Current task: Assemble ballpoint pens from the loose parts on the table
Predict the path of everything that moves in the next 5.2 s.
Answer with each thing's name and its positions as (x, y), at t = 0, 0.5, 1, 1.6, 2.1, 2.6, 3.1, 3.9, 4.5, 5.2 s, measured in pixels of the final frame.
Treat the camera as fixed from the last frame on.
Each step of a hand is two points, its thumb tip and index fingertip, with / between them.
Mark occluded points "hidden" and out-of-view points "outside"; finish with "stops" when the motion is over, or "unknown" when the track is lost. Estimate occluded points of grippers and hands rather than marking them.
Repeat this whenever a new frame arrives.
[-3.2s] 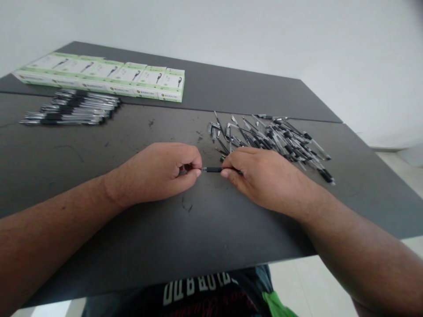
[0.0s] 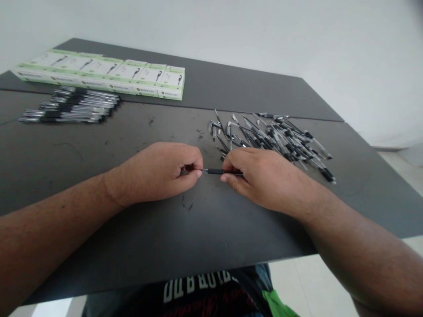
clear pen barrel with black grip: (221, 172) (221, 172) (221, 172) (221, 172) (221, 173) (221, 172) (221, 172) (221, 173) (227, 157) (243, 124)
left hand: (194, 172)/(193, 175) (193, 173)/(192, 175) (194, 173)/(194, 175) (193, 173)/(194, 175) (194, 173)/(193, 175) (194, 173)/(192, 176) (195, 173)/(194, 175) (195, 173)/(194, 177) (188, 163)/(190, 164) (197, 160)/(198, 160)
right hand: (223, 175)/(224, 174) (222, 174)/(223, 177) (221, 176)/(223, 175) (221, 175)/(222, 176) (222, 177)/(224, 177) (221, 175)/(223, 177) (222, 177)/(221, 174) (221, 174)/(222, 177) (228, 159)/(227, 162) (242, 125)/(241, 130)

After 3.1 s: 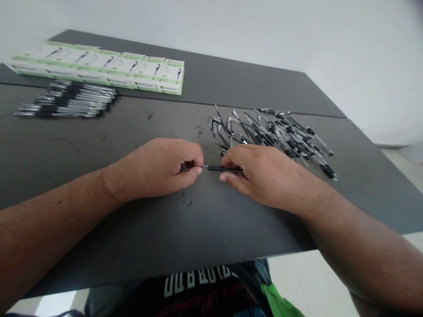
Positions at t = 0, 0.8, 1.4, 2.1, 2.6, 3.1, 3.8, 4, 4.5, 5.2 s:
clear pen barrel with black grip: (221, 168) (221, 169) (228, 153) (244, 119) (247, 113) (246, 111) (234, 131) (231, 137) (228, 150) (226, 152)
small pen tip piece: hidden hidden hidden hidden hidden hidden hidden (197, 136) (201, 142) (205, 150)
left hand: (194, 169)/(194, 171) (194, 169)/(193, 173) (188, 159)/(190, 160) (197, 155)/(197, 156) (242, 159)/(243, 156) (245, 160)/(241, 162) (192, 142)/(188, 142) (192, 142)/(191, 141) (197, 145)/(200, 143) (200, 151)/(202, 151)
right hand: (222, 173)/(221, 170) (221, 170)/(222, 173) (229, 155)/(227, 158) (243, 121)/(241, 126) (247, 114)/(242, 119) (247, 112)/(242, 118) (235, 131)/(232, 134) (231, 140)/(230, 143) (228, 153)/(226, 154) (226, 155)/(225, 156)

